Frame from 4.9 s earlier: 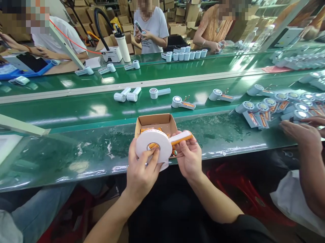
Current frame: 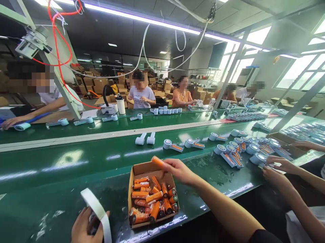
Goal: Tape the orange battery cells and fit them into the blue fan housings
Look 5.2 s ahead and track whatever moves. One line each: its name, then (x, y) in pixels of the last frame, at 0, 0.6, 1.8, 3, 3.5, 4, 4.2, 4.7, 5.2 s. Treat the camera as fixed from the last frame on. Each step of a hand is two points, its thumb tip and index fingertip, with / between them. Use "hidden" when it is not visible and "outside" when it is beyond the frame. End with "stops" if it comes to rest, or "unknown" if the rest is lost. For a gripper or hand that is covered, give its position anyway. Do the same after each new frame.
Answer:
white foam tape roll: (95, 215) (128, 196) hidden hidden hidden (90, 201) (90, 201) (90, 201) (107, 210)
orange battery cell: (158, 163) (160, 170) (198, 144) (190, 147) (176, 149) (176, 152) (172, 153) (178, 146) (190, 142)
light blue fan housing: (151, 138) (151, 138) (151, 138) (166, 142) (167, 151) (169, 152) (169, 151) (171, 144) (184, 142)
left hand: (104, 211)/(97, 207) (124, 209)/(130, 196) unknown
right hand: (160, 165)/(156, 172) (158, 176)/(157, 168) (202, 142)/(203, 140) (191, 143)/(193, 138) (172, 146)/(173, 142) (174, 151)/(173, 147) (173, 153)/(170, 149) (173, 147)/(172, 148) (136, 233)/(132, 224)

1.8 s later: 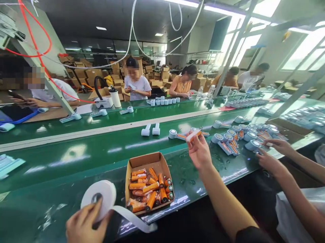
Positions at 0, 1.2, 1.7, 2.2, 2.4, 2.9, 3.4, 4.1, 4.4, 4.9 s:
white foam tape roll: hidden hidden hidden (86, 199) (86, 199) (86, 199) (99, 208) (108, 203) (112, 202) (117, 190)
orange battery cell: (193, 136) (186, 136) (170, 139) (172, 142) (168, 143) (172, 138) (186, 132) stops
orange battery cell: hidden hidden hidden hidden hidden hidden hidden (138, 185) (135, 179) (141, 173)
light blue fan housing: (156, 130) (162, 134) (162, 142) (165, 142) (164, 142) (166, 137) (181, 132) stops
right hand: (195, 135)/(196, 132) (185, 137)/(187, 131) (167, 139)/(169, 135) (170, 144)/(168, 140) (168, 146)/(166, 142) (168, 140)/(168, 141) (127, 229)/(126, 218) (133, 198)/(132, 193) (131, 193)/(134, 179) (137, 181)/(142, 168)

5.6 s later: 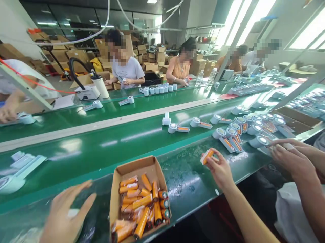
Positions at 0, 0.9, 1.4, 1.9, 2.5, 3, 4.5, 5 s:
orange battery cell: (207, 157) (203, 159) (195, 155) (169, 134) (172, 137) (172, 141) (180, 132) (180, 132)
light blue fan housing: (167, 119) (156, 130) (156, 143) (162, 142) (166, 141) (167, 140) (174, 133) (174, 133)
left hand: (102, 183)/(107, 169) (148, 138)/(152, 133) (153, 143)/(155, 144) (157, 144)/(157, 144) (162, 143)/(162, 141) (164, 139)/(165, 139) unknown
right hand: (207, 157)/(210, 151) (204, 158)/(202, 152) (195, 154)/(196, 146) (166, 136)/(167, 129) (169, 139)/(169, 133) (172, 142)/(168, 140) (210, 162)/(209, 162) (169, 225)/(158, 201)

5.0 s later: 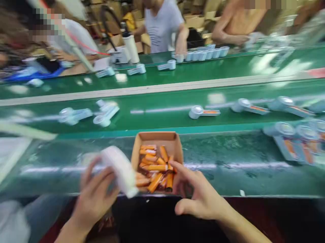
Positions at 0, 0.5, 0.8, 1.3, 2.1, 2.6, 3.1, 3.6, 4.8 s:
white foam tape roll: hidden (112, 178) (114, 178) (119, 179) (116, 186) (113, 187) (125, 200) (97, 168) (97, 168)
orange battery cell: hidden hidden (150, 152) (141, 161) (152, 167) (143, 174) (213, 115) (224, 150) (184, 117)
light blue fan housing: (106, 116) (106, 116) (106, 116) (106, 116) (106, 116) (106, 116) (106, 116) (120, 118) (171, 119)
right hand: (175, 204)/(167, 177) (143, 153)/(144, 153) (147, 152)/(149, 153) (141, 167)/(148, 146) (153, 175)/(137, 159) (136, 188)/(130, 167) (207, 122)/(201, 113) (228, 153)/(230, 143) (182, 119)/(182, 111)

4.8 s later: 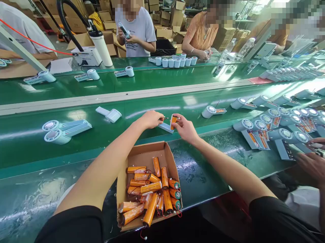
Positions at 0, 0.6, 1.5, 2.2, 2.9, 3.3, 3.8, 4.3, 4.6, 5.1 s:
white foam tape roll: (66, 196) (66, 196) (72, 208) (91, 204) (106, 217) (108, 219) (88, 223) (123, 208) (85, 200) hidden
orange battery cell: hidden hidden (135, 171) (138, 163) (137, 196) (132, 211) (137, 206) (165, 193) (232, 135) (206, 150)
light blue fan housing: (164, 126) (166, 126) (207, 106) stops
left hand: (161, 122)/(160, 124) (165, 120)/(166, 121) (83, 218)/(83, 206) (107, 211)/(102, 200) (110, 222)/(112, 215) (108, 225)/(116, 218) (81, 230)/(94, 238) (144, 210)/(134, 208) (98, 211)/(95, 201) (145, 114)/(140, 116)
right hand: (172, 124)/(171, 116) (170, 128)/(167, 122) (138, 169)/(139, 163) (136, 160)/(133, 157) (151, 212)/(144, 229) (152, 225)/outside outside/(134, 241) (159, 191)/(163, 170) (229, 140)/(227, 121) (207, 151)/(208, 138)

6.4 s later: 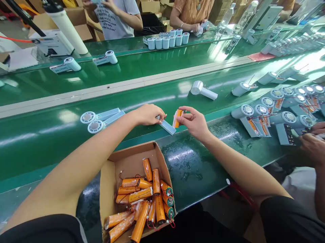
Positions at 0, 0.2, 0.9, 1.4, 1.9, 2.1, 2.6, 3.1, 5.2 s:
white foam tape roll: hidden hidden (52, 209) (52, 209) (52, 209) (52, 209) (52, 209) outside outside
orange battery cell: (178, 118) (175, 121) (174, 123) (173, 126) (181, 123) (184, 113) (185, 124) stops
light blue fan housing: (165, 125) (166, 123) (170, 121) (170, 123) (176, 121) (179, 111) (175, 123) stops
left hand: (160, 123)/(160, 125) (162, 121)/(161, 121) (167, 118)/(169, 118) (166, 118)/(168, 120) (169, 117)/(169, 118) (174, 107)/(175, 104) (53, 240)/(60, 218) outside (124, 149)/(127, 137)
right hand: (175, 118)/(176, 110) (173, 121)/(175, 114) (175, 125)/(173, 120) (177, 125)/(174, 119) (202, 143)/(201, 147) (201, 145)/(202, 153) (213, 171)/(213, 178) outside (214, 150)/(225, 142)

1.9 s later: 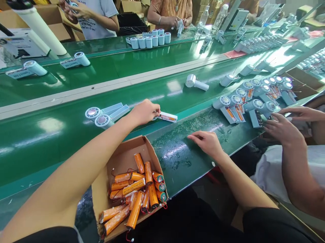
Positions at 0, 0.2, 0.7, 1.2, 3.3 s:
white foam tape roll: (41, 217) (41, 217) (41, 217) outside outside
orange battery cell: (168, 117) (170, 107) (169, 116) stops
light blue fan housing: (164, 116) (166, 107) (160, 115) stops
left hand: (157, 113)/(158, 114) (161, 103)/(163, 101) outside/(51, 225) outside (114, 145)/(116, 134)
right hand: (189, 134)/(189, 138) (188, 135)/(190, 143) (198, 156)/(199, 162) outside (196, 136)/(206, 129)

